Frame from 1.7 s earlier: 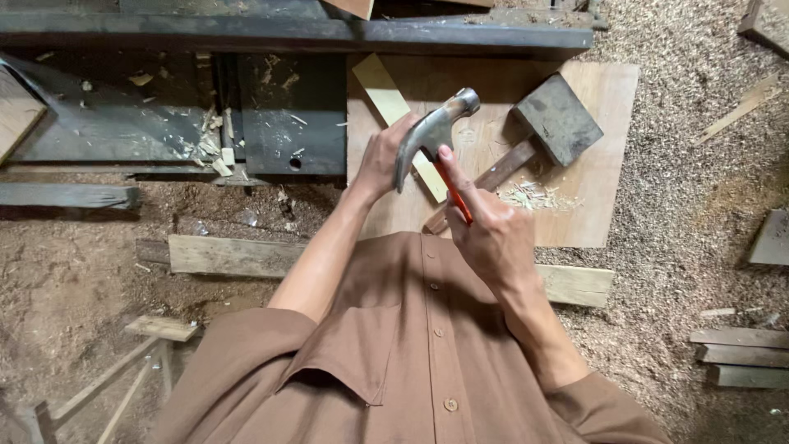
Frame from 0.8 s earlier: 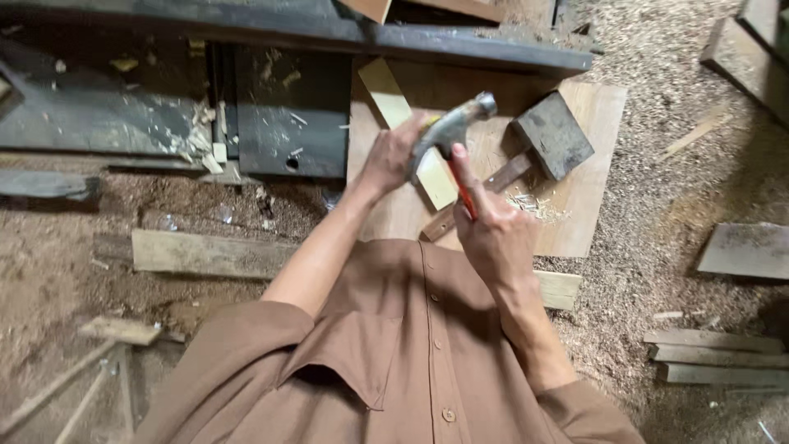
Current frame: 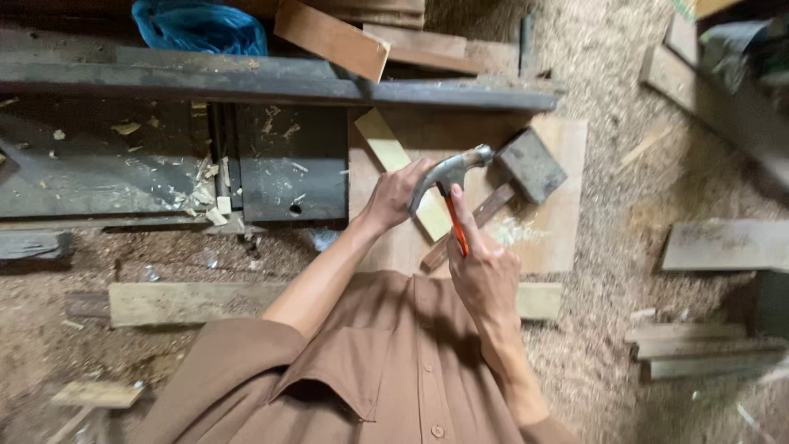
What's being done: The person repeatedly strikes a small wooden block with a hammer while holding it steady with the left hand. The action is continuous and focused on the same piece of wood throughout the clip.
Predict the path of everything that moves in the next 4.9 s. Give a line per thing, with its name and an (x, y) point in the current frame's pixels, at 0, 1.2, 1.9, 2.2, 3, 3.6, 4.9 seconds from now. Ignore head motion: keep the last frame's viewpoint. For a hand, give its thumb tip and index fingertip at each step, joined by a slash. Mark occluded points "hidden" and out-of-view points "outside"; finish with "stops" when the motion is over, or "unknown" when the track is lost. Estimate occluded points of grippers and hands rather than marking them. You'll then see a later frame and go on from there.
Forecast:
left hand: (424, 188)/(435, 167) (418, 186)/(427, 170) (412, 181)/(423, 163) (412, 182)/(422, 161) (415, 181)/(422, 160) (415, 183)/(423, 167) (420, 185)/(419, 159)
right hand: (455, 240)/(462, 192) (454, 240)/(461, 195) (449, 239)/(454, 192) (451, 243)/(452, 200) (449, 237)/(445, 191) (453, 232)/(460, 188) (448, 230)/(454, 185)

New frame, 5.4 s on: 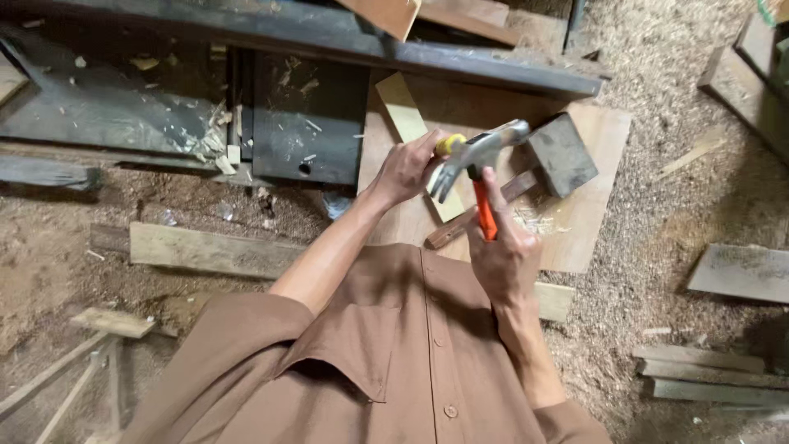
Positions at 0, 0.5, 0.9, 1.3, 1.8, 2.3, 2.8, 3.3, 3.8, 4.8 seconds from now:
right hand: (470, 212)/(492, 167) (474, 216)/(488, 172) (477, 222)/(492, 178) (477, 217)/(484, 170) (480, 217)/(486, 165) (475, 215)/(483, 174) (475, 220)/(472, 178) (479, 216)/(482, 162) (483, 212)/(487, 171) (484, 213)/(480, 167)

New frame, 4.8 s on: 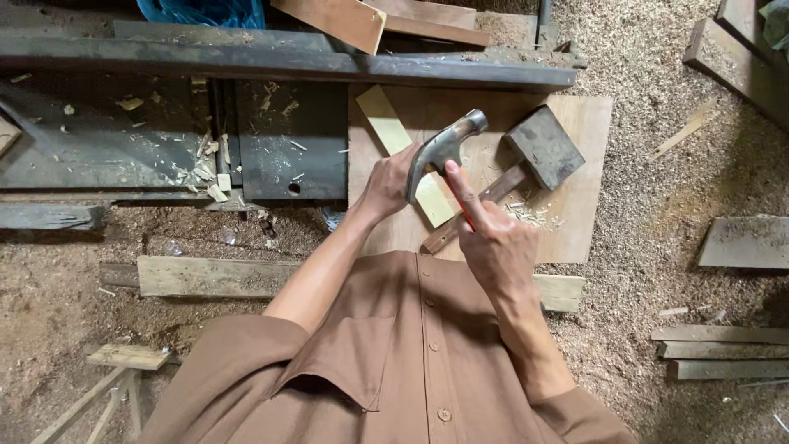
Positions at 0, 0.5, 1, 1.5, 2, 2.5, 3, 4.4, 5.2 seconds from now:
claw hammer with orange and black handle: (452, 189) (460, 194) (468, 187) (438, 187) (449, 186) (430, 169) (454, 174) (423, 172) (441, 154)
chisel with yellow handle: hidden (418, 148) (400, 132) (410, 138) (393, 120) (382, 119) (372, 119) hidden (401, 127)
left hand: (427, 168)/(428, 149) (421, 161)/(429, 147) (409, 142)/(400, 118) (407, 148)/(413, 135) (402, 122)/(394, 111) (397, 137)/(404, 128) (394, 129)/(389, 125) (398, 147)/(404, 133) (411, 131)/(403, 125)
right hand: (467, 210)/(454, 166) (466, 214)/(466, 170) (476, 213)/(482, 163) (455, 217)/(435, 166) (464, 215)/(455, 160) (446, 195)/(427, 142) (448, 201)/(460, 150) (424, 196)/(430, 151) (435, 173)/(455, 160)

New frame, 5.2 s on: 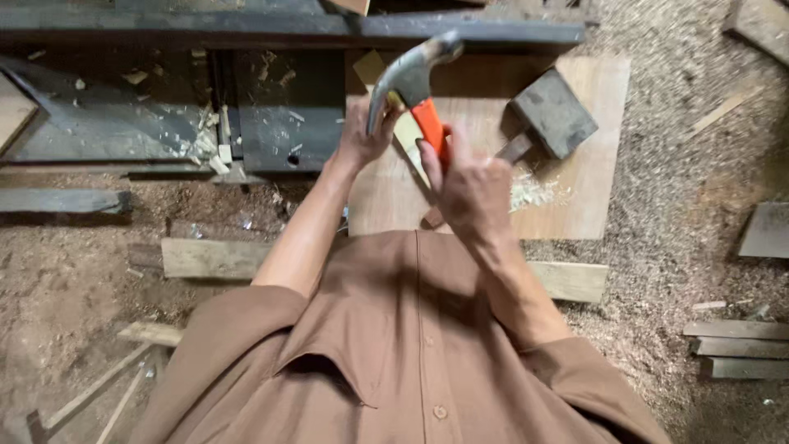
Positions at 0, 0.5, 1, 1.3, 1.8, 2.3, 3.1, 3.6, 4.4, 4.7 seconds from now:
claw hammer with orange and black handle: (429, 125) (439, 134) (426, 132) (434, 125) (449, 142) (450, 157) (442, 142) (453, 152) (501, 186) (497, 189)
chisel with yellow handle: (393, 100) (405, 102) (416, 104) (423, 105) (431, 113) (439, 121) (436, 122) (434, 122) (416, 78) (410, 73)
left hand: (404, 104)/(396, 98) (396, 99)/(400, 84) (419, 114)/(408, 115) (418, 114)/(419, 93) (408, 103)/(428, 105) (433, 126)/(434, 100) (433, 123)/(434, 97) (433, 117)/(432, 109) (436, 84)/(427, 83) (436, 74)/(418, 93)
right hand: (423, 144)/(445, 131) (425, 148)/(433, 135) (437, 124)/(426, 150) (445, 120)/(435, 154) (452, 144)/(435, 169) (448, 150)/(441, 171) (445, 142)/(440, 168) (450, 148)/(441, 177) (486, 178)/(487, 179) (512, 175)/(477, 190)

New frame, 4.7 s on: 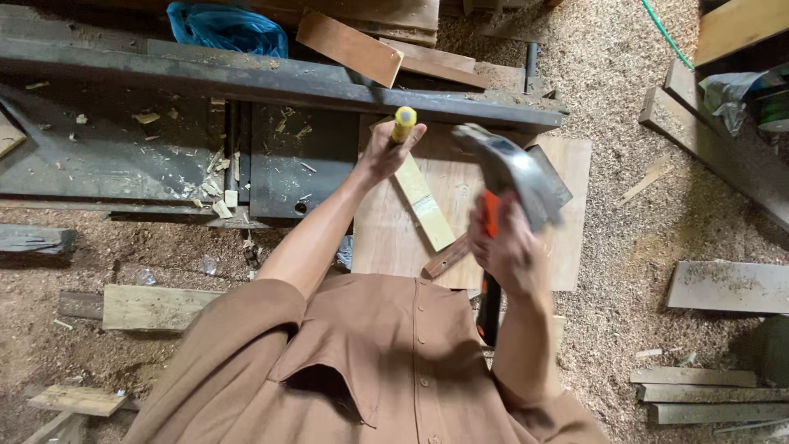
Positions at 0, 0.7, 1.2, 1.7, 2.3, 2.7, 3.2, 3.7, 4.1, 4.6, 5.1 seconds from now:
claw hammer with orange and black handle: (494, 212) (446, 175) (457, 189) (458, 194) (456, 191) (455, 183) (456, 189) (474, 198) (471, 190) (443, 208) (427, 193)
chisel with yellow handle: (402, 127) (403, 141) (412, 140) (417, 143) (410, 141) (407, 143) (400, 140) (379, 115) (366, 110) (373, 152) (377, 157)
pale yellow wooden strip: (413, 185) (413, 185) (413, 185) (413, 185) (413, 185) (413, 185) (413, 185) (413, 185) (397, 166) (385, 174) (385, 174)
left hand: (424, 129)/(407, 144) (421, 139)/(412, 145) (421, 146)/(420, 143) (421, 149)/(419, 147) (421, 142)/(418, 141) (422, 144)/(412, 146) (416, 143)/(401, 150) (405, 118)/(401, 133) (395, 110)/(387, 133) (378, 152)/(389, 152) (386, 159)/(384, 161)
right hand: (509, 199)/(475, 215) (432, 177)/(442, 155) (465, 174)/(441, 202) (476, 175)/(443, 202) (474, 170)/(445, 198) (468, 162)/(446, 183) (459, 177)/(446, 201) (487, 182)/(469, 218) (483, 173)/(463, 206) (444, 198)/(428, 207) (426, 180)/(425, 200)

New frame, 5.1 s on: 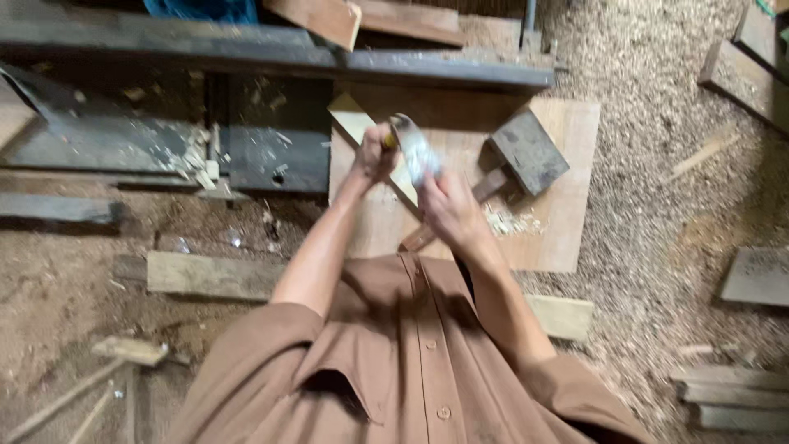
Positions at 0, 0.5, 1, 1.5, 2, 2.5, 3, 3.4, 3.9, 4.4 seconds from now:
claw hammer with orange and black handle: (429, 185) (447, 187) (431, 185) (425, 176) (419, 168) (432, 184) (425, 197) (424, 200) (420, 189) (421, 183)
chisel with yellow handle: (388, 139) (387, 134) (375, 136) (373, 133) (375, 135) (377, 125) stops
right hand: (427, 171)/(428, 191) (447, 177)/(437, 207) (427, 176)/(419, 196) (417, 162)/(415, 196) (421, 155)/(413, 187) (446, 169)/(419, 196) (437, 182)/(415, 215) (433, 233)/(410, 251) (401, 228)/(409, 240) (408, 226)/(415, 238)

